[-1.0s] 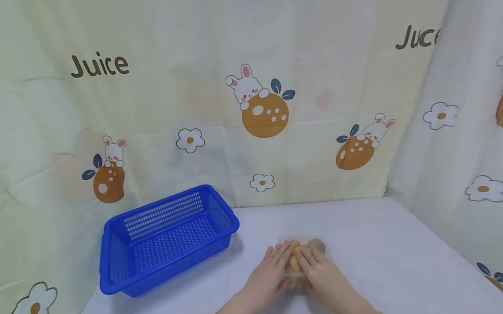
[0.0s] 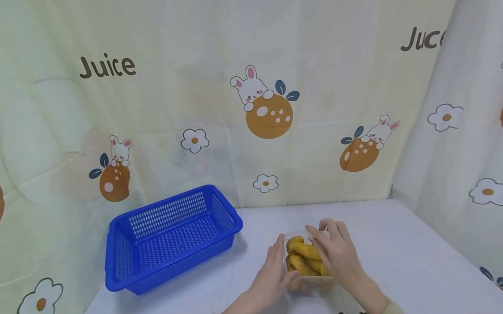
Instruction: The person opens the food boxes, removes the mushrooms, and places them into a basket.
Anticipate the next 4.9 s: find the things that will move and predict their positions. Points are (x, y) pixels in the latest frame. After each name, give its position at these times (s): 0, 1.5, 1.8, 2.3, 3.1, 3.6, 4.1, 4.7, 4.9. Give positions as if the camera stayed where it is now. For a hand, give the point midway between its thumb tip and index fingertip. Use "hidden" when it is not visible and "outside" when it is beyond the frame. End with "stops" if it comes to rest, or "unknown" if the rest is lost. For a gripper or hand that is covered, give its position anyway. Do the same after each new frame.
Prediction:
small yellow mushroom: (303, 249) (306, 249) (306, 249) (306, 251) (303, 246) (300, 236) (262, 216) (226, 216) (229, 219)
left hand: (298, 248) (298, 247) (301, 245) (300, 246) (297, 245) (294, 237) (261, 220) (227, 221) (229, 222)
right hand: (314, 231) (321, 246) (323, 254) (325, 267) (328, 269) stops

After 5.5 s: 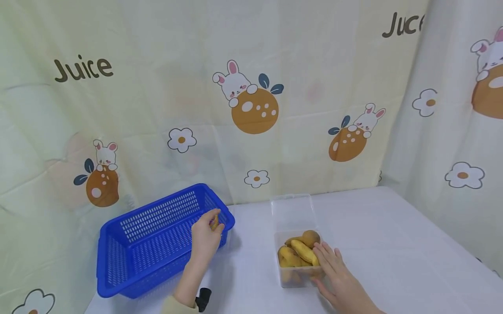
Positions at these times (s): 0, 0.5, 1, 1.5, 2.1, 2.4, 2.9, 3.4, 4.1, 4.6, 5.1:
yellow mushroom with brown spot: (288, 257) (288, 257) (291, 256) (290, 255) (286, 245) (277, 236) (229, 210) (204, 217) (210, 235) stops
left hand: (232, 216) (294, 244) (303, 252) (302, 250) (297, 234) (285, 224) (235, 202) (209, 208) (212, 209) (243, 210) (294, 235)

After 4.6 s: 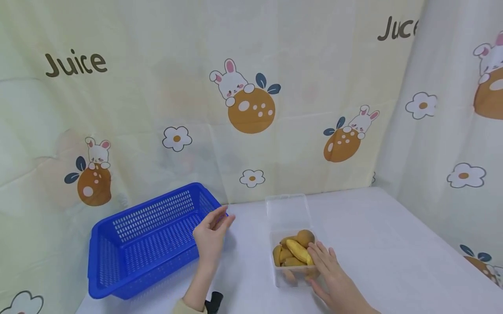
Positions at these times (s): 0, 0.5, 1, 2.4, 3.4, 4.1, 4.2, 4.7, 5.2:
bright yellow mushroom: (299, 251) (299, 251) (300, 251) (301, 252) (203, 212) (189, 227) (186, 230) (172, 245) (172, 245)
left hand: (239, 209) (289, 234) (300, 242) (302, 243) (205, 211) (207, 213) (209, 210) (275, 210) (314, 240)

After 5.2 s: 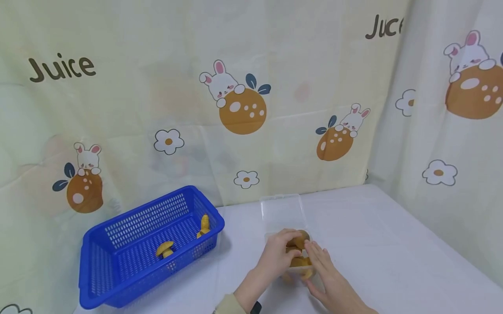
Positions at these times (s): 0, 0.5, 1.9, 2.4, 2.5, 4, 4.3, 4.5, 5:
brown-capped yellow mushroom: (298, 239) (298, 239) (296, 236) (286, 225) (276, 220) (179, 245) stops
left hand: (308, 239) (308, 237) (304, 234) (290, 223) (279, 219) (190, 217) (216, 212) (240, 216) (295, 242)

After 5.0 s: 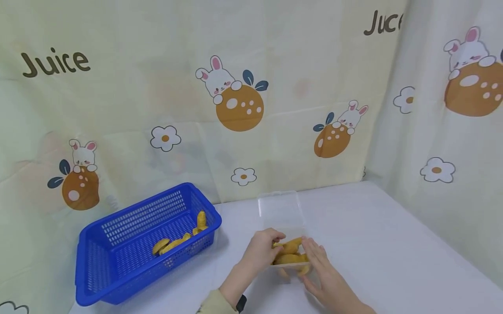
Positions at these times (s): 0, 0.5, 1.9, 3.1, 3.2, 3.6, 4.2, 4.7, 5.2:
curved yellow mushroom: (288, 248) (291, 246) (285, 242) (272, 234) (272, 234) (241, 224) (185, 225) (181, 238) (177, 251)
left hand: (292, 239) (299, 244) (293, 237) (287, 221) (286, 219) (251, 207) (190, 213) (220, 211) (288, 242)

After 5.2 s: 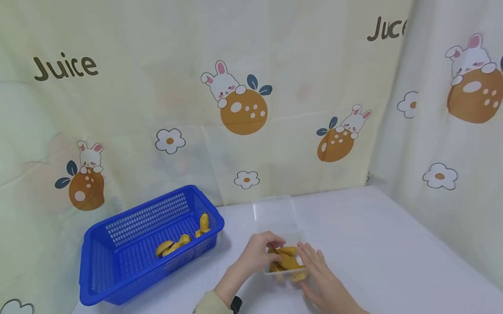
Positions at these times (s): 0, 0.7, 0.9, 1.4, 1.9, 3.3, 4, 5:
thick-stemmed yellow mushroom: (289, 262) (289, 260) (286, 252) (250, 230) (193, 223) (185, 239) (185, 239) hidden
slender yellow mushroom: (287, 250) (287, 250) (287, 250) (287, 250) (287, 250) (287, 253) (288, 252) (235, 220)
left hand: (291, 246) (296, 254) (290, 245) (251, 225) (196, 221) (287, 253) (289, 256) (234, 228)

